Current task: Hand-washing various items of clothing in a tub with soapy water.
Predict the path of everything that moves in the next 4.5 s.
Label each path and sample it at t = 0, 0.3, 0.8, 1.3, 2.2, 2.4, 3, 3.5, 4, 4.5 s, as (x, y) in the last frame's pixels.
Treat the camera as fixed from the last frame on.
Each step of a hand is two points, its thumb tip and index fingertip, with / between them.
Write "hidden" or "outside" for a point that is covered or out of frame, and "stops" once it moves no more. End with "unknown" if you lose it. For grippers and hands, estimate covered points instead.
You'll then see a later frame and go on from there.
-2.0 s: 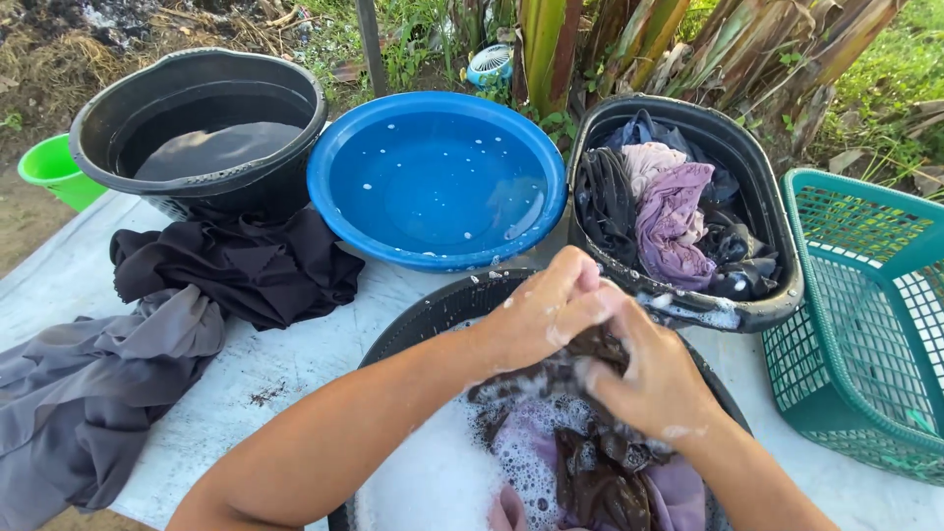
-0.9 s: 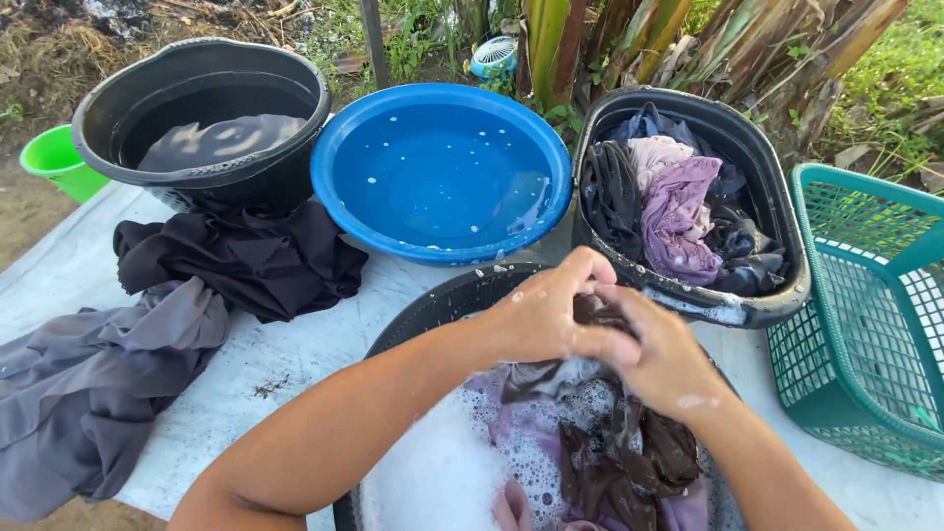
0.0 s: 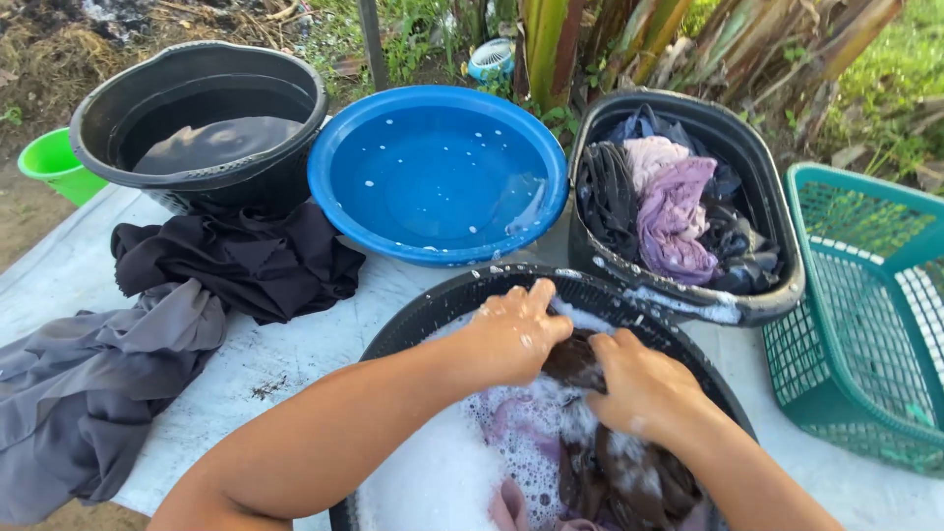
dark brown garment: (612, 442) (606, 454) (625, 407) (632, 384) (619, 384) (630, 407) (625, 405) (618, 415) (612, 417) (614, 369)
left hand: (543, 348)/(550, 329) (525, 384)/(545, 350) (541, 329)/(574, 292) (542, 240)/(536, 219) (592, 286)/(578, 270) (630, 322)/(634, 278) (628, 378)/(603, 326) (698, 457)/(671, 395) (654, 363)/(643, 289) (603, 287)/(625, 239)
right hand: (590, 400)/(596, 343) (573, 384)/(566, 366) (617, 349)/(601, 332) (638, 326)/(611, 327) (599, 358)/(597, 319) (655, 264)/(610, 271) (674, 295)/(663, 299) (671, 310)/(624, 312) (644, 327)/(631, 323) (668, 285)/(620, 285)

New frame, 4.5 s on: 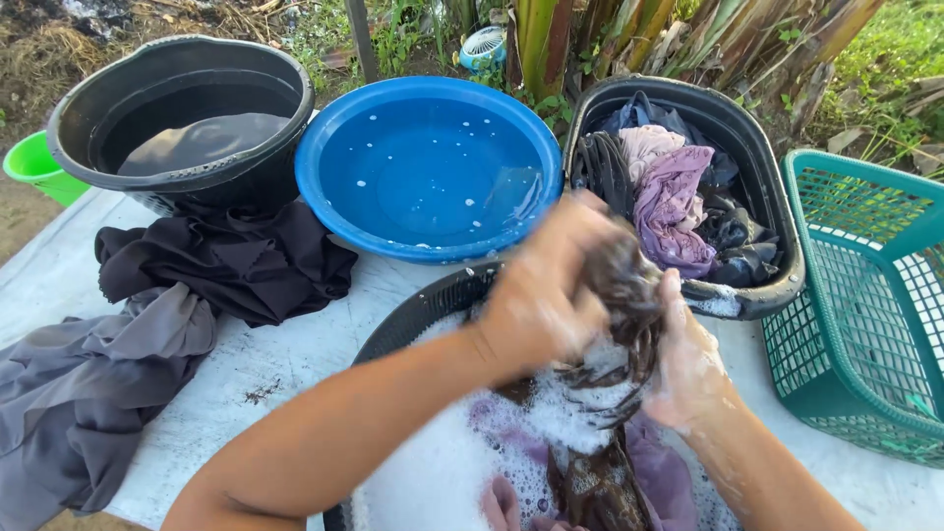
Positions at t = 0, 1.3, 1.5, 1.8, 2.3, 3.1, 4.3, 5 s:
dark brown garment: (605, 369) (593, 396) (588, 358) (612, 368) (513, 332) (516, 329) (526, 344) (629, 330)
left hand: (592, 287)/(614, 239) (655, 429)/(673, 389) (595, 282)/(573, 245) (619, 401)/(640, 281) (646, 383)/(683, 334) (654, 366)/(651, 316) (654, 413)/(667, 378) (567, 335)/(606, 291)
right hand: (659, 283)/(611, 284) (652, 305)/(633, 301) (619, 352)/(605, 334) (635, 322)/(634, 301) (690, 276)/(631, 283) (630, 311)/(609, 312) (630, 326)/(615, 325) (702, 314)/(686, 271)

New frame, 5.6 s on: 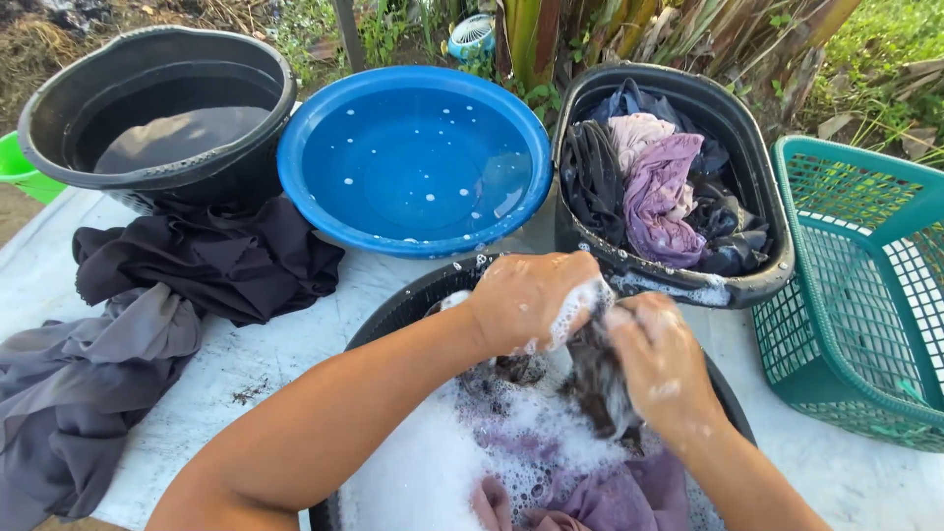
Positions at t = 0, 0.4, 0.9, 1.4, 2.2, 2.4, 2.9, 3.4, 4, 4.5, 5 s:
dark brown garment: (587, 361) (633, 340) (614, 381) (598, 327) (581, 367) (607, 354) (648, 336) (576, 392) (582, 390) (629, 371) (603, 389)
left hand: (586, 316)/(586, 280) (576, 355)/(606, 293) (605, 370)/(612, 328) (595, 337)/(609, 240) (595, 307)/(593, 283) (612, 314)/(593, 279) (582, 324)/(601, 276) (593, 320)/(594, 302) (562, 370)/(578, 342) (589, 322)/(607, 266) (598, 295)/(562, 292)
right hand: (614, 334)/(620, 309) (742, 298)/(738, 264) (637, 302)/(612, 303) (619, 330)/(617, 279) (592, 323)/(577, 305) (643, 356)/(643, 285) (754, 309)/(727, 277) (593, 358)/(584, 357) (577, 376)/(595, 300) (686, 288)/(667, 285) (601, 359)/(597, 318)

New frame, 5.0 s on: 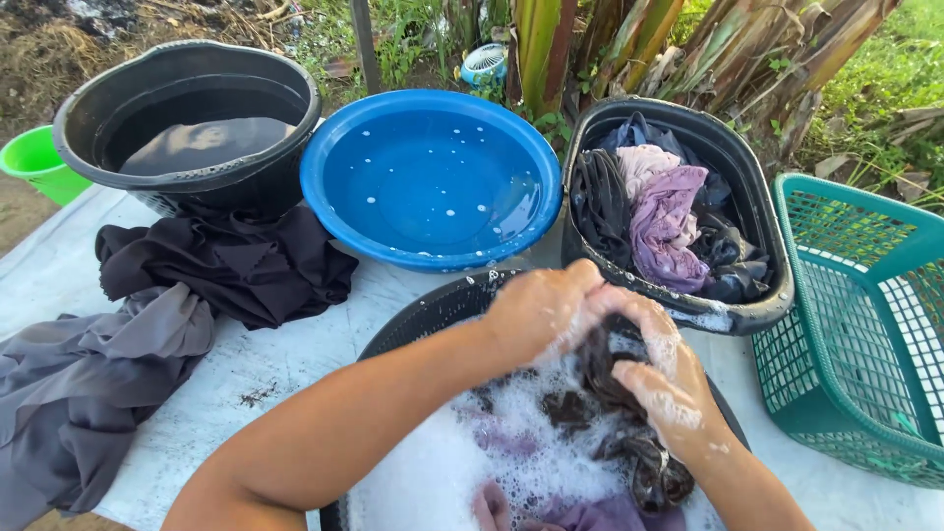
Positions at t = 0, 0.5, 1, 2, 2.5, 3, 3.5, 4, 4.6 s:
dark brown garment: (612, 391) (646, 371) (619, 391) (606, 405) (581, 406) (614, 383) (625, 381) (615, 391) (602, 378)
left hand: (609, 299)/(574, 295) (609, 327)/(617, 269) (624, 298)/(590, 282) (633, 317)/(613, 308) (540, 365)/(557, 346) (574, 362)/(601, 311) (607, 319)/(628, 264) (612, 375)/(579, 327) (674, 424)/(664, 393)
right hand: (611, 361)/(608, 321) (716, 287)/(676, 278) (621, 336)/(620, 299) (608, 369)/(591, 346) (588, 364)/(591, 352) (611, 346)/(616, 322) (669, 287)/(622, 291) (614, 331)/(615, 340) (640, 303)/(619, 323)

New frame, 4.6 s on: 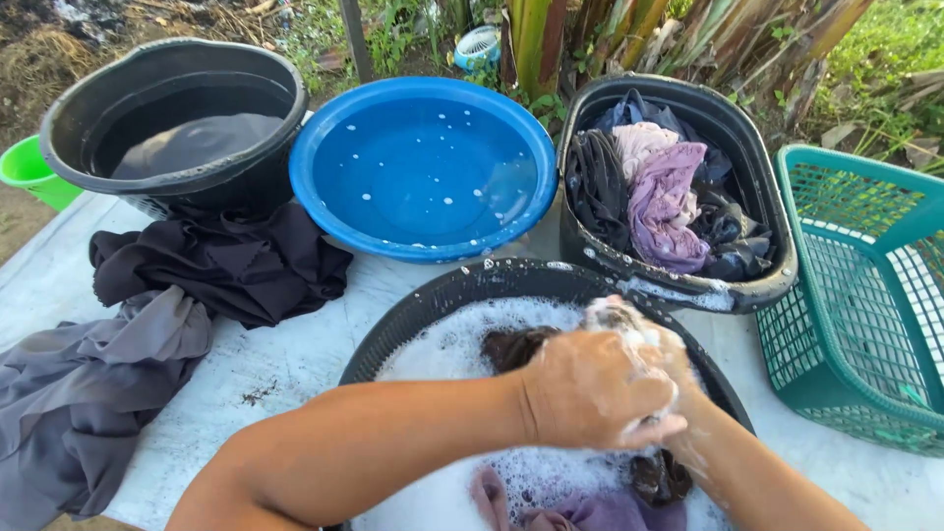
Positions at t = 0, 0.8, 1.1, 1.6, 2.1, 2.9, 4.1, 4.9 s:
dark brown garment: (597, 376) (558, 302) (601, 375) (614, 368) (616, 359) (565, 326) (552, 314) (597, 342)
left hand: (668, 421)/(657, 390) (548, 232)/(553, 202) (661, 425)/(654, 370) (627, 343)/(634, 311) (642, 372)/(633, 337) (591, 290)/(606, 263) (571, 273)/(576, 240) (628, 372)/(641, 294)
right hand: (634, 300)/(614, 320) (578, 405)/(583, 395) (635, 287)/(617, 305) (638, 325)/(630, 328) (617, 308)/(597, 298) (594, 359)/(607, 308) (588, 364)/(573, 327) (629, 323)/(610, 306)

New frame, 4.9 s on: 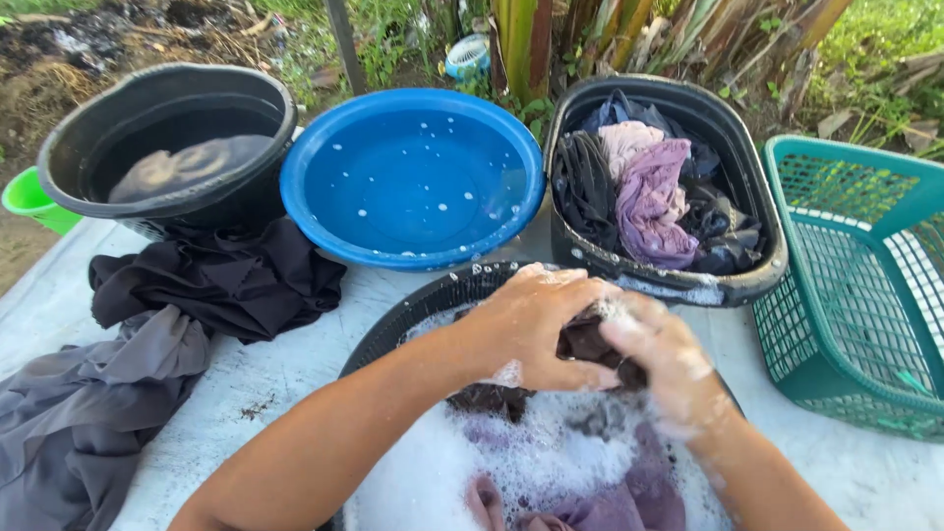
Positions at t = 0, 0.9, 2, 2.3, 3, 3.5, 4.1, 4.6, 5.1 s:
dark brown garment: (575, 351) (550, 366) (491, 351) (540, 369) (546, 372) (551, 369) (521, 366) (572, 382) (622, 343)
left hand: (601, 380)/(612, 302) (622, 303)/(591, 294) (648, 468)/(636, 434) (624, 318)/(598, 299) (672, 467)/(651, 440) (575, 314)/(558, 282) (630, 432)/(658, 357) (599, 320)/(565, 315) (573, 348)/(577, 316)
right hand: (608, 330)/(591, 314) (621, 315)/(607, 329) (595, 334)/(585, 344) (613, 300)/(584, 309) (629, 334)/(615, 319) (586, 362)/(599, 298) (676, 278)/(635, 302) (628, 358)/(627, 331) (707, 311)/(681, 277)

